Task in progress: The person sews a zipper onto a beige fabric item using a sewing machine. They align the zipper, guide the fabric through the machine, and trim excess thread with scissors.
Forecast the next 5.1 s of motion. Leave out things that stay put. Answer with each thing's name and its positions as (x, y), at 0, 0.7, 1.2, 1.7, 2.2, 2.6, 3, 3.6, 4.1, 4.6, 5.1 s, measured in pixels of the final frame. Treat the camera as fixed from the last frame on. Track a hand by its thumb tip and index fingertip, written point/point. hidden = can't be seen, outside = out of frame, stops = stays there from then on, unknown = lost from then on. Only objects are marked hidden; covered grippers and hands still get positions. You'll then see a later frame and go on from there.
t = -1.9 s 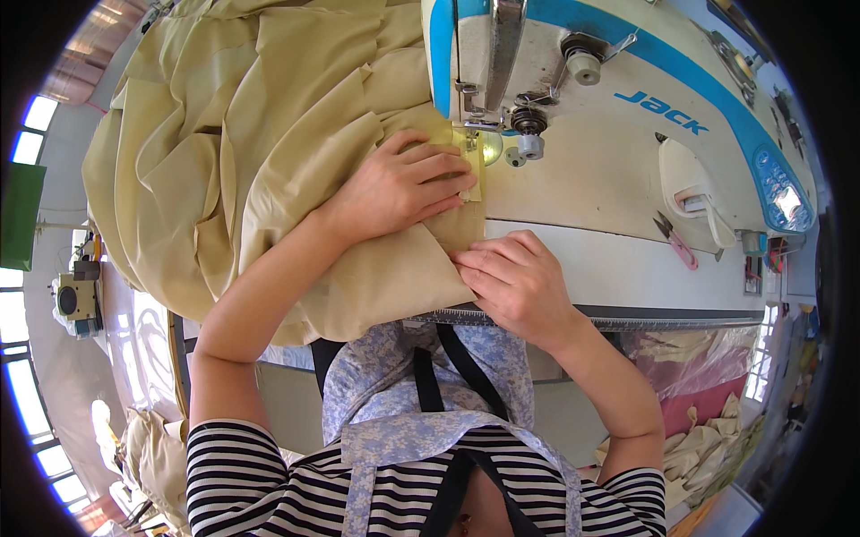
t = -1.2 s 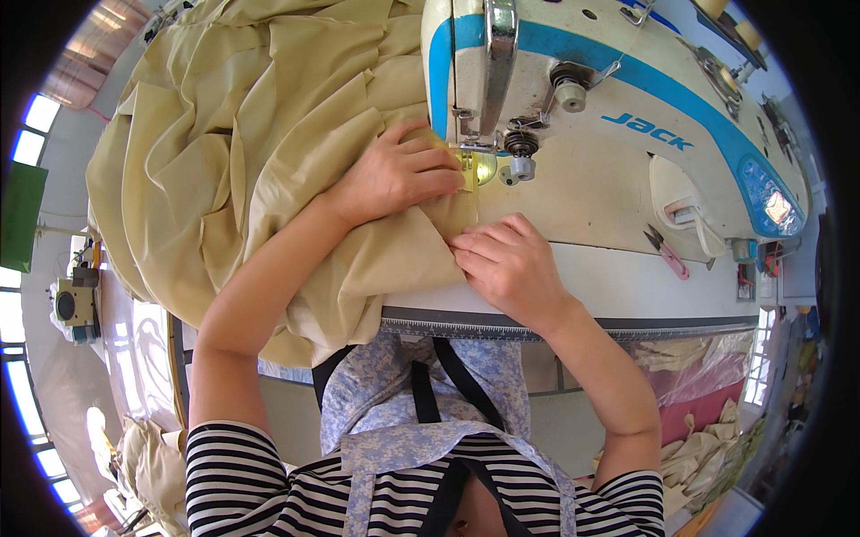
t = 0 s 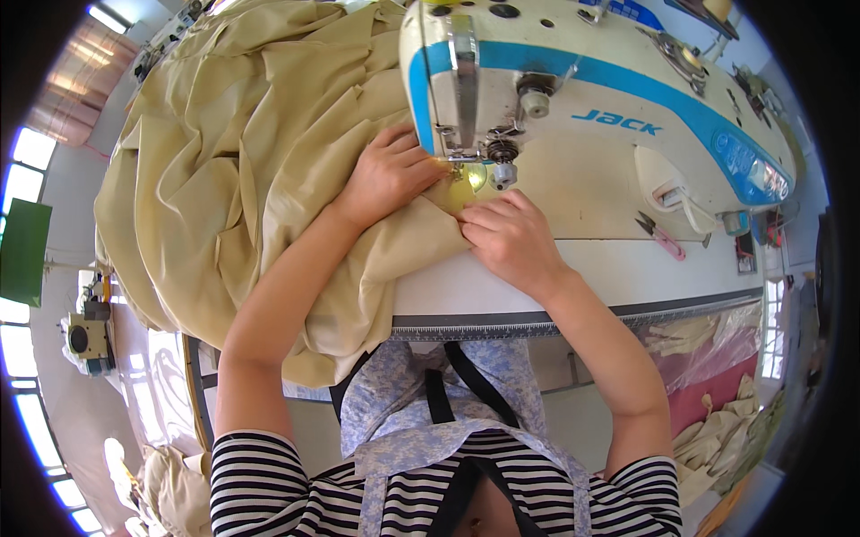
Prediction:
beige fabric garment: (262, 181) (228, 208) (249, 209) (271, 198) (260, 200) (284, 203) (311, 212) (224, 257) (246, 231) (262, 238) (263, 248)
cream zipper: (458, 192) (396, 206) (429, 256) (415, 242) (433, 258) (433, 266) (463, 280) (436, 257) (441, 245) (446, 254) (445, 266)
thin orange and white marking pen: hidden hidden hidden hidden hidden (687, 232) (608, 329) (541, 354) (490, 227) (475, 216) (476, 219)
left hand: (438, 176)/(441, 169) (321, 170)/(326, 156) (422, 160)/(423, 129) (405, 161)/(410, 136) (373, 217)/(390, 198) (362, 248)/(386, 229) (434, 338)/(462, 303) (439, 354)/(438, 332) (432, 263)/(431, 202) stops
right hand: (469, 234)/(470, 234) (399, 349)/(404, 342) (399, 415)/(399, 400) (710, 246)/(710, 229) (717, 231)/(717, 215) (701, 245)/(703, 238) (633, 346)/(632, 337) (549, 334)/(516, 348) (469, 223)/(461, 228) (436, 227)/(443, 227) (438, 227)/(448, 230)

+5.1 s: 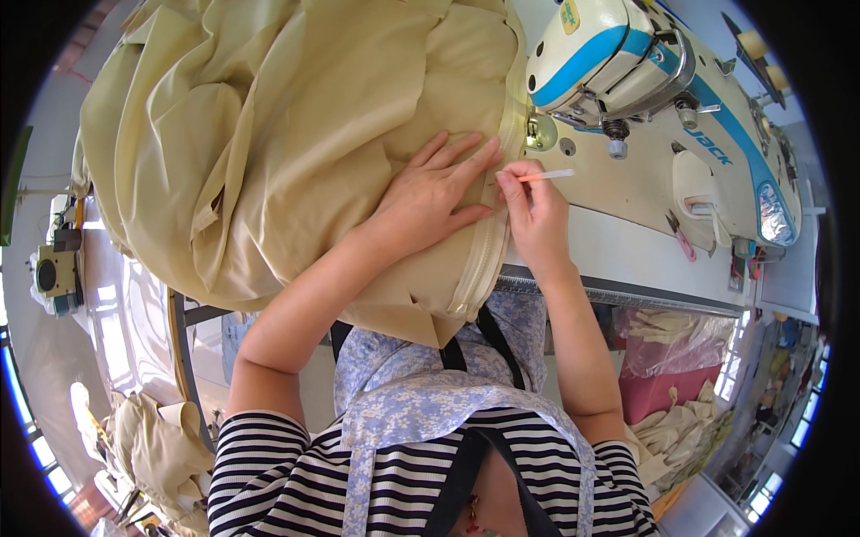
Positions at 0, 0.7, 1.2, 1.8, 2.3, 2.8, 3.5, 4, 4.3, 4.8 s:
beige fabric garment: (302, 161) (273, 144) (271, 161) (281, 171) (288, 179) (275, 164) (257, 157) (268, 161) stops
cream zipper: (496, 215) (482, 178) (471, 215) (470, 232) (468, 244) (474, 214) (453, 198) (465, 223) (464, 220) (474, 216)
thin orange and white marking pen: (536, 176) (476, 279) (441, 353) (520, 192) (512, 193) (482, 242) (414, 352) (420, 364) (562, 182) (527, 124)
left hand: (485, 211)/(496, 142) (445, 103)/(447, 78) (471, 210)/(500, 146) unknown
right hand: (497, 175)/(503, 180) (464, 269)/(460, 250) (443, 344)/(433, 331) (487, 186)/(484, 189) (481, 190)/(480, 193) (487, 233)/(466, 209) (416, 345)/(399, 333) (410, 354)/(402, 342) (544, 162)/(517, 173) (501, 112)/(492, 115)

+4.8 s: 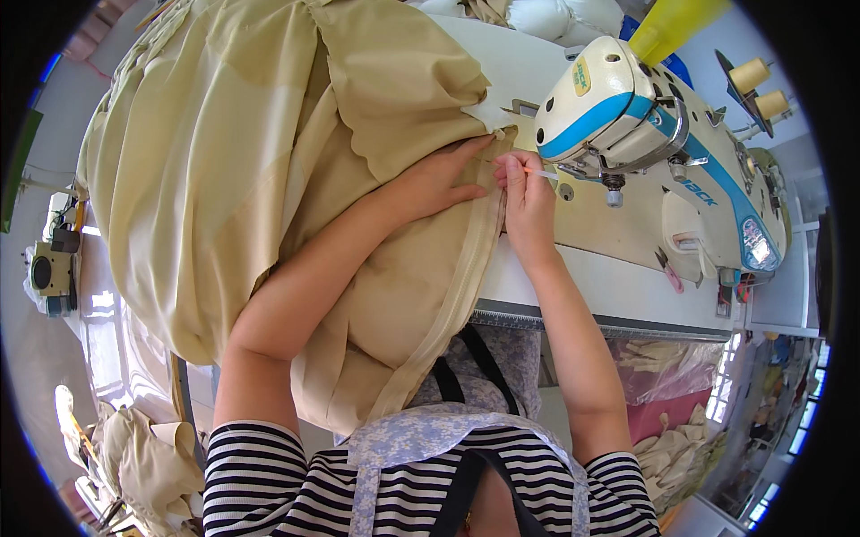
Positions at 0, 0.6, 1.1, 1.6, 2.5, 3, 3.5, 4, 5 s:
beige fabric garment: (289, 195) (289, 199) (289, 208) (292, 210) (300, 182) (291, 165) (281, 164) (267, 180) (253, 217)
cream zipper: (476, 255) (477, 257) (478, 261) (467, 279) (459, 271) (461, 247) (477, 221) (486, 260) (486, 263)
thin orange and white marking pen: (529, 169) (526, 167) (549, 191) (522, 258) (595, 282) (706, 279) hidden hidden hidden
left hand: (483, 194)/(489, 138) (485, 195)/(490, 139) (485, 196)/(495, 136) (494, 193)/(501, 121) (476, 181)/(489, 129) (451, 129)/(457, 126) (503, 112)/(493, 122) (496, 110)/(484, 113) (439, 94)/(442, 84)
right hand: (506, 158)/(497, 160) (502, 155)/(498, 160) (523, 181)/(515, 176) (495, 258)/(488, 260) (586, 276)/(574, 272) (703, 269)/(695, 288) (601, 275)/(594, 293) (483, 126)/(493, 95) (436, 71)/(468, 124)

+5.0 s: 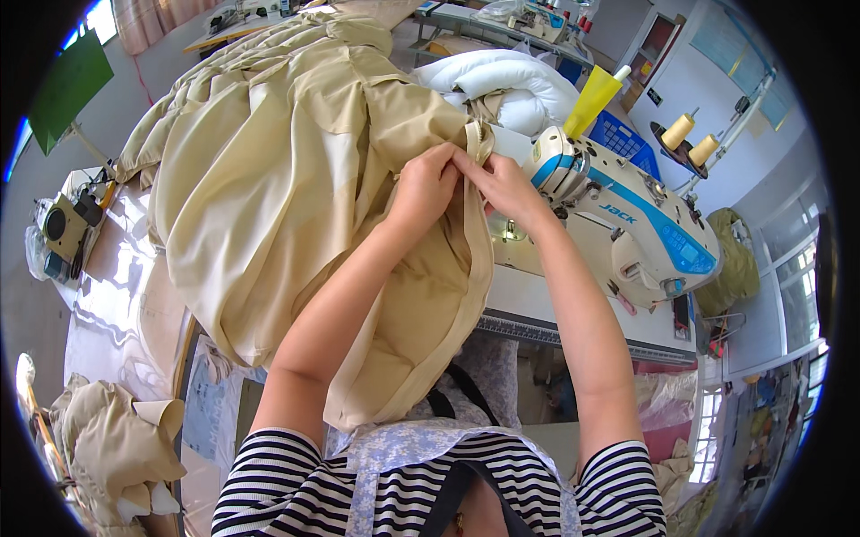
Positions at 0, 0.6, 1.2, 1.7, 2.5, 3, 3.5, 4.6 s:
beige fabric garment: (316, 222) (297, 238) (289, 254) (299, 244) (317, 233) (318, 232) (307, 275) (265, 219)
cream zipper: (477, 275) (445, 230) (299, 384) (368, 318) (443, 262) (444, 264) (480, 289) (341, 366)
left hand: (455, 162)/(457, 157) (409, 319)/(412, 318) (299, 328)/(309, 326) (319, 291)/(335, 284) (392, 354)/(382, 359) (295, 302)/(297, 303) (315, 409)/(320, 380) (116, 206)/(120, 190)
right hand: (458, 146)/(469, 184) (462, 29)/(478, 50) (289, 340)/(269, 288) (376, 302)/(386, 298) (354, 296)/(372, 305) (413, 198)/(420, 190) (467, 105)/(450, 129) (331, 378)/(341, 374)

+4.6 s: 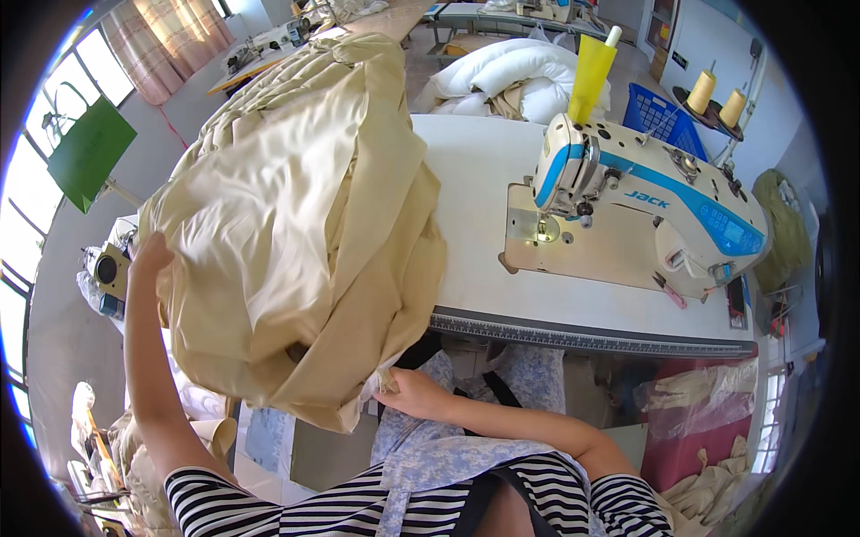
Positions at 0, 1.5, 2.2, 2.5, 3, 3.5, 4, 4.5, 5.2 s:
beige fabric garment: (302, 248) (370, 292) (396, 297) (392, 309) (379, 298) stops
cream zipper: (383, 383) (481, 384) (497, 405) (549, 418) (541, 371) (532, 356) (531, 347) (536, 349) (498, 336)
left hand: (160, 252)/(162, 237) (473, 161)/(481, 151) (511, 193)/(516, 176) (440, 255)/(456, 232) (520, 316)/(529, 300) (531, 331)/(529, 330) (530, 325)/(527, 325) (538, 330)/(533, 333) (532, 234)/(524, 231)
right hand: (372, 395)/(384, 389) (455, 390)/(451, 388) (468, 414)/(463, 411) (495, 422)/(491, 427) (540, 361)/(512, 372) (515, 344)/(524, 333) (513, 350)/(509, 347) (515, 348)/(518, 340) (476, 420)/(462, 402)

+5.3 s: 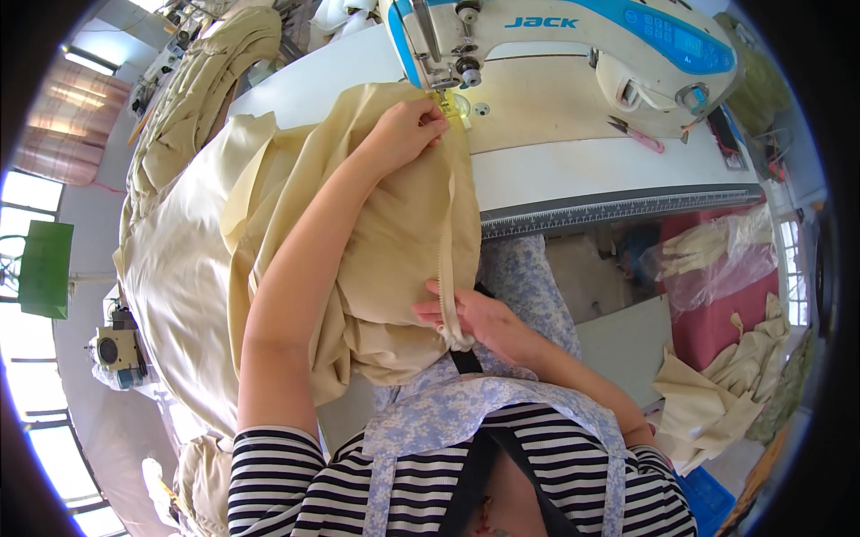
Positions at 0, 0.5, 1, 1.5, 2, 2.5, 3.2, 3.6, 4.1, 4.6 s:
beige fabric garment: (309, 255) (315, 246) (317, 242) (324, 236) (325, 241) (314, 244) (325, 240) (327, 240) (325, 243) (319, 248)
cream zipper: (447, 242) (460, 228) (458, 233) (457, 229) (458, 232) (461, 232) (460, 236) (460, 239) (461, 238) (470, 217)
left hand: (444, 126)/(437, 128) (452, 138)/(446, 135) (453, 142)/(447, 138) (452, 146)/(446, 141) (454, 148)/(450, 137) (454, 180)/(455, 162) (460, 192)/(454, 156) (460, 194)/(454, 155) (461, 197)/(454, 159) (469, 204)/(460, 165)
right hand: (451, 312)/(430, 298) (462, 296)/(459, 301) (458, 303)/(462, 308) (454, 308)/(464, 316) (454, 309)/(465, 318) (459, 313)/(469, 321) (460, 314)/(470, 320) (461, 311)/(469, 313) (462, 313)/(470, 311) (505, 178)/(513, 184)

